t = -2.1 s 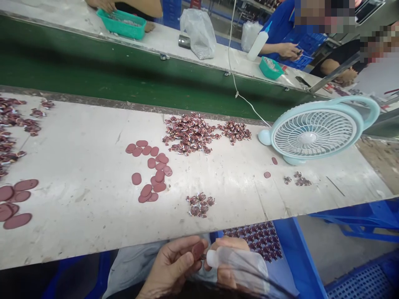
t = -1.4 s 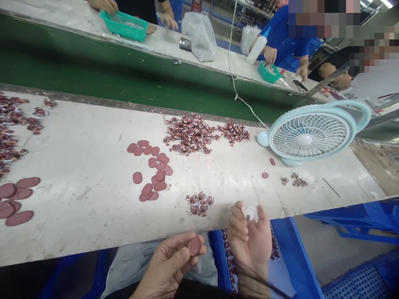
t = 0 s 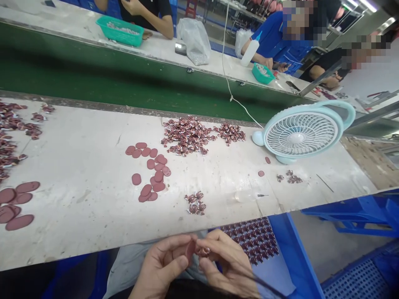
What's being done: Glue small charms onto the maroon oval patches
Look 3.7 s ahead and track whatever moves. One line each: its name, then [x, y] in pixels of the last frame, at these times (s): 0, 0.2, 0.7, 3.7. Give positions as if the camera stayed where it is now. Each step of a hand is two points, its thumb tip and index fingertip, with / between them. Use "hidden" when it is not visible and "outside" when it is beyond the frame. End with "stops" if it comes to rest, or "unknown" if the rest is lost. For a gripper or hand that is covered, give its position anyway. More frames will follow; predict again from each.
clear plastic glue bottle: [243, 198] [243, 198] [243, 198] [255, 198]
maroon oval patch: [146, 190] [146, 190] [146, 190] [207, 262]
right hand: [203, 265]/[195, 245] [198, 262]/[194, 248] [196, 259]/[191, 252] [257, 191]/[244, 192]

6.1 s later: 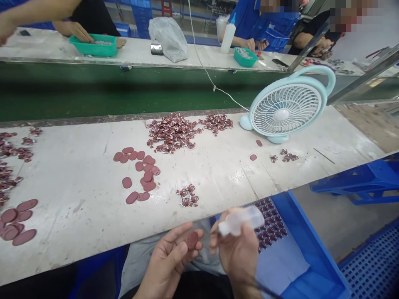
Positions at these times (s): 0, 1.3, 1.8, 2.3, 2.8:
clear plastic glue bottle: [242, 221] [231, 185] stops
maroon oval patch: [191, 240] [178, 237] [181, 243] [185, 247] [189, 247]
small maroon and silver charm: hidden [208, 206] [201, 241] [197, 246] [193, 244]
left hand: [191, 238]/[192, 225] [177, 237]/[179, 227] [182, 244]/[182, 232] [188, 254]/[184, 239] [187, 253]/[184, 257]
right hand: [241, 214]/[226, 216] [207, 207]/[208, 205] [201, 244]/[198, 240] [197, 253]/[192, 241] [192, 255]/[185, 246]

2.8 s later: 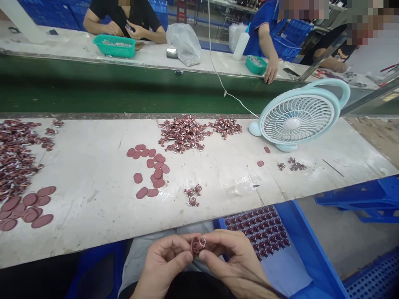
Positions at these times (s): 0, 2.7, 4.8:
clear plastic glue bottle: [243, 189] [252, 209] hidden
maroon oval patch: [142, 193] [199, 242] [195, 246]
left hand: [194, 252]/[190, 255] [199, 241]/[197, 232] [194, 251]/[197, 235]
right hand: [199, 254]/[192, 244] [261, 201]/[241, 199] unknown

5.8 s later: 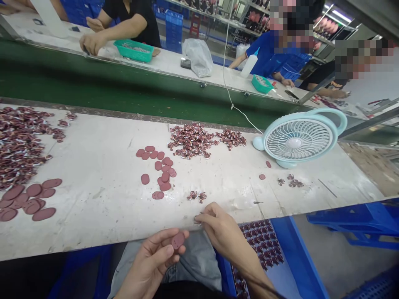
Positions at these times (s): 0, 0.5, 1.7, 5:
maroon oval patch: [178, 240] [177, 239] [192, 249] hidden
maroon oval patch: [158, 195] [158, 195] [158, 195] [204, 252]
small maroon and silver charm: [198, 219] [199, 221] [198, 245] hidden
left hand: [178, 242]/[178, 231] [175, 242]/[177, 231] [190, 255]/[186, 257] [204, 253]/[201, 241]
right hand: [205, 220]/[194, 219] [199, 221]/[200, 224] [196, 251]/[194, 252] unknown

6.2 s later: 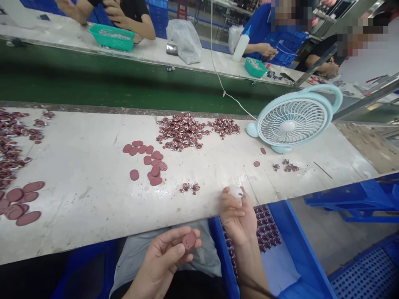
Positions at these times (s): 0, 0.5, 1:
maroon oval patch: [189, 240] [179, 236] [182, 235]
small maroon and silver charm: [196, 187] [193, 189] [204, 228]
left hand: [189, 240]/[190, 230] [176, 236]/[179, 224] [182, 238]/[181, 226]
right hand: [242, 188]/[231, 188] [199, 195]/[189, 185] [202, 231]/[198, 224]

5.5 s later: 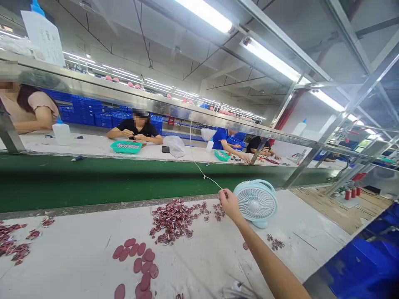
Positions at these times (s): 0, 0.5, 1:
bunch of maroon and silver charms: [221, 199] [190, 265] [173, 296]
right hand: [220, 190]/[219, 197] [185, 261]/[183, 271] outside/[167, 276]

